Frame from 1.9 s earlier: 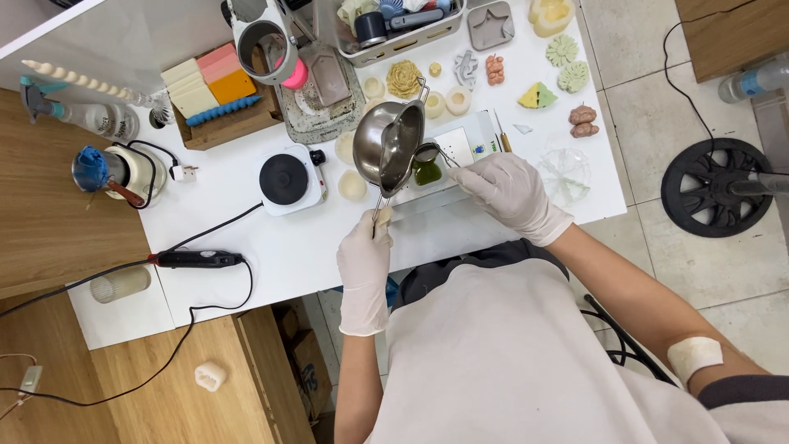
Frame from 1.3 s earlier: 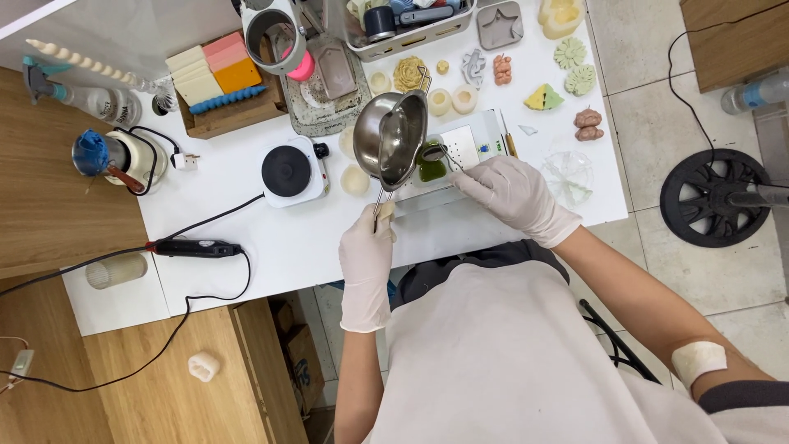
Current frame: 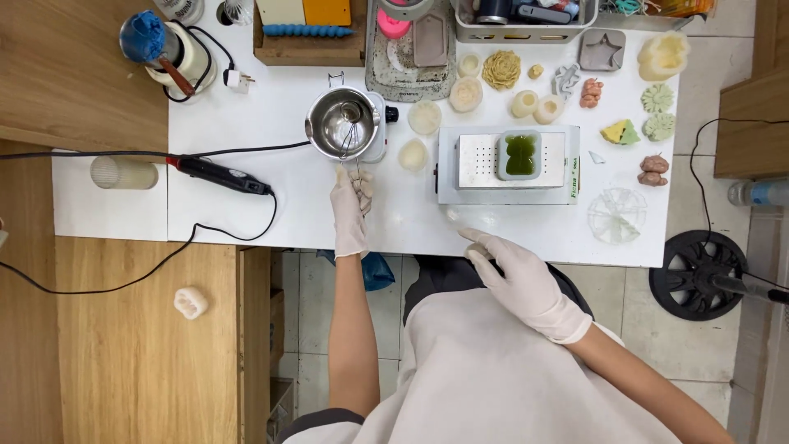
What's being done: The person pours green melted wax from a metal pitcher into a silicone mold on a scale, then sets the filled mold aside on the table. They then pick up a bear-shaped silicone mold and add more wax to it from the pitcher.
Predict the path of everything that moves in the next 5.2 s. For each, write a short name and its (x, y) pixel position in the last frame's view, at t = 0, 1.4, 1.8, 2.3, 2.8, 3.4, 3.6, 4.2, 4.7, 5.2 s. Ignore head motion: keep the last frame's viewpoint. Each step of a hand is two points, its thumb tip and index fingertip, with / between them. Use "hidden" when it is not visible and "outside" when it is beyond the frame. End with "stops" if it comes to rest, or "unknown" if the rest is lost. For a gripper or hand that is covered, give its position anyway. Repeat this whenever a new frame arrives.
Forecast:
small translucent scraper piece: (597, 157) (602, 152) (606, 135) (544, 111) (493, 147) (493, 151) (496, 155) (501, 161) (516, 156) (545, 143)
left hand: (338, 166)/(368, 178) (398, 218)/(383, 205) (472, 214)/(460, 196) (519, 191)/(480, 155) (530, 188)/(472, 150) (529, 186)/(476, 149) (530, 184)/(476, 147) (531, 186)/(479, 148) (533, 186)/(480, 148) (534, 196)/(480, 155)
right hand: (472, 260)/(466, 231) (602, 162)/(613, 149) (606, 138)/(612, 134) (555, 113)/(555, 101) (507, 151)/(502, 141) (508, 155)/(498, 148) (509, 156)/(501, 149) (515, 161)/(503, 157) (532, 156)/(523, 146) (557, 149)/(559, 136)

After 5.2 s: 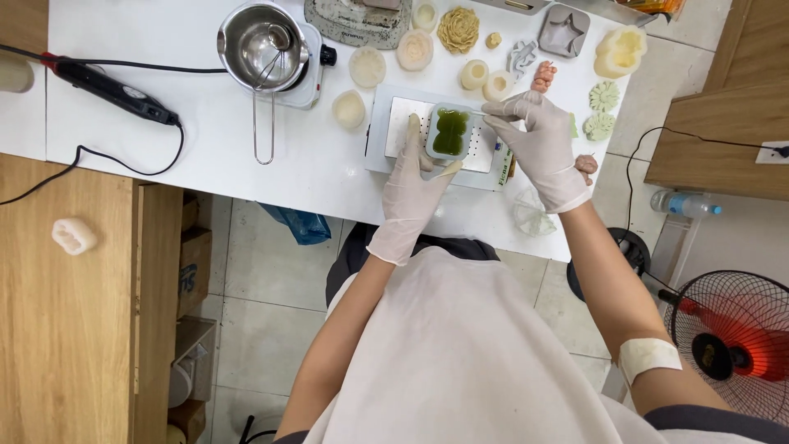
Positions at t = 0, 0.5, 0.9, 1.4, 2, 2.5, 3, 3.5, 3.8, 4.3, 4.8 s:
small translucent scraper piece: (477, 113) (469, 123) (477, 128) (466, 118) (477, 111) (460, 104) (455, 101) (455, 100) (454, 102) (465, 120) (464, 116)
right hand: (488, 122)/(492, 109) (482, 135)/(483, 127) (491, 140)/(489, 133) (480, 124)/(478, 110) (492, 117)/(494, 107) (470, 113)/(466, 102) (464, 112)/(462, 100) (464, 107)/(467, 100) (461, 112)/(464, 103) (484, 127)/(477, 121) (480, 119)/(472, 109)

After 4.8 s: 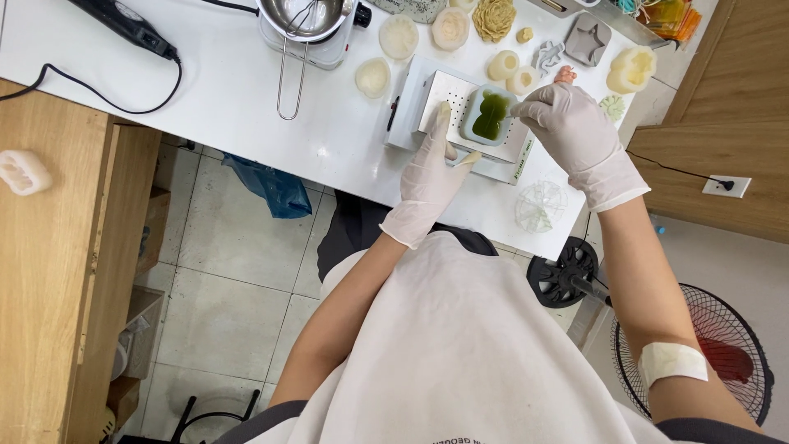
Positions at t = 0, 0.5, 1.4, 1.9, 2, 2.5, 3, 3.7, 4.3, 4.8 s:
small translucent scraper piece: (508, 116) (506, 114) (506, 113) (506, 111) (506, 112) (505, 112) (501, 108) (537, 107) (549, 136) (545, 160)
left hand: (477, 162)/(443, 102) (475, 159)/(442, 101) (473, 158)/(439, 102) (472, 157)/(437, 100) (473, 158)/(437, 100) (472, 159)/(437, 101) (473, 160)/(438, 102) (474, 167)/(442, 109) (480, 191)/(455, 131) (478, 187)/(465, 124)
right hand: (523, 122)/(518, 111) (524, 117)/(518, 110) (519, 113)/(516, 110) (519, 112)/(518, 109) (518, 114)/(517, 110) (519, 113)/(516, 110) (517, 113)/(513, 103) (551, 106)/(553, 99) (564, 141)/(560, 139) (551, 171)/(549, 167)

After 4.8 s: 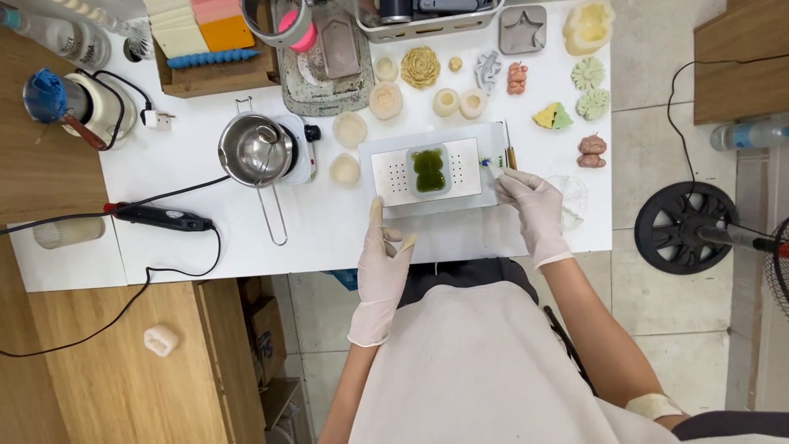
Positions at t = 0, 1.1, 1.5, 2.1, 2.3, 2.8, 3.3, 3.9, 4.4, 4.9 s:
square silicone mold with green wax: (428, 170) (428, 170) (414, 178) (421, 179) (422, 179) (474, 188) (553, 139) (528, 111) (519, 114) (524, 108)
left hand: (414, 243)/(373, 200) (410, 211)/(373, 143) (411, 214)/(395, 143) (414, 213)/(402, 148) (419, 211)/(405, 146) (465, 219)/(467, 152) (534, 173)/(540, 103) (515, 141)/(511, 87) (512, 144)/(495, 96) (508, 142)/(494, 101)
right hand: (504, 180)/(506, 174) (447, 201)/(446, 128) (429, 212)/(425, 144) (423, 211)/(428, 154) (423, 211)/(431, 154) (480, 224)/(492, 161) (563, 169)/(573, 112) (534, 131)/(543, 88) (524, 132)/(533, 92) (544, 127)/(545, 88)

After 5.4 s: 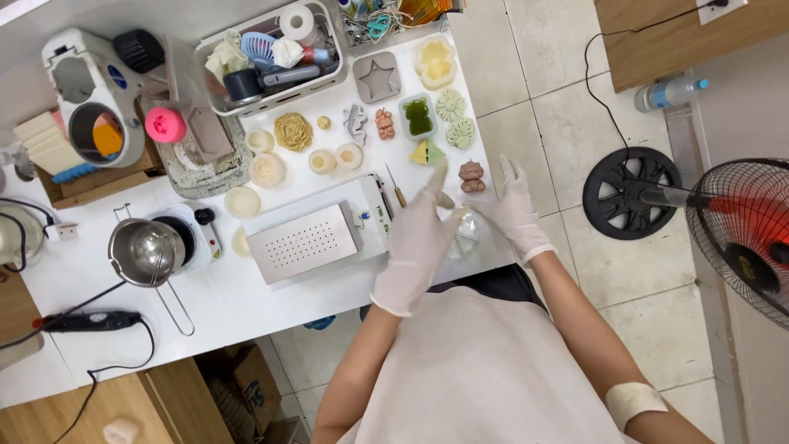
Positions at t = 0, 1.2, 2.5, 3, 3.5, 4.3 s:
small metal stirring spoon: (158, 252) (158, 252) (158, 252) (158, 252) (158, 252) (167, 237)
brown wax bear figure: (471, 176) (273, 355) (188, 232) (161, 239) (133, 257) (176, 231)
left hand: (468, 215)/(441, 162) (188, 404)/(229, 312) (222, 286)/(243, 275) (215, 284)/(236, 273) (182, 274)/(149, 257) (191, 265)/(179, 257)
right hand: (469, 204)/(505, 155) (260, 398)/(242, 364) (176, 254)/(171, 225) (161, 260)/(147, 235) (137, 272)/(113, 255) (173, 249)/(162, 223)

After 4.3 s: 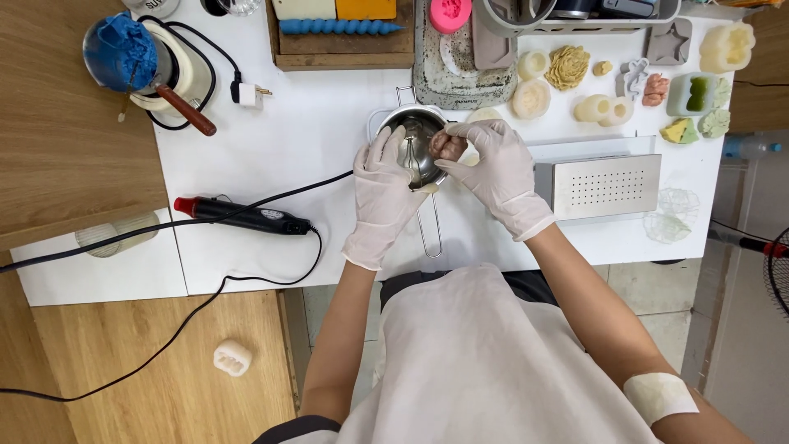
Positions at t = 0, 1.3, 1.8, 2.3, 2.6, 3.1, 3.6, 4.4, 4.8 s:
brown wax bear figure: (448, 146) (426, 155) stops
pale yellow bear-shaped silicone mold: (727, 47) (727, 47) (727, 47) (727, 47) (727, 47) (745, 35) outside (622, 207) (618, 205)
left hand: (436, 191)/(415, 178) (387, 139)/(376, 132) (407, 164)/(382, 141) (572, 226)/(577, 193) (703, 214)/(730, 178) (676, 277)/(708, 251) (649, 260)/(648, 233) (646, 243)/(658, 175) (641, 240)/(656, 170)
right hand: (442, 167)/(450, 132) (519, 205)/(534, 176) (612, 269)/(628, 247) (708, 264)/(716, 247) outside (743, 36)/outside outside (662, 212)/(655, 191) (656, 209)/(652, 191)

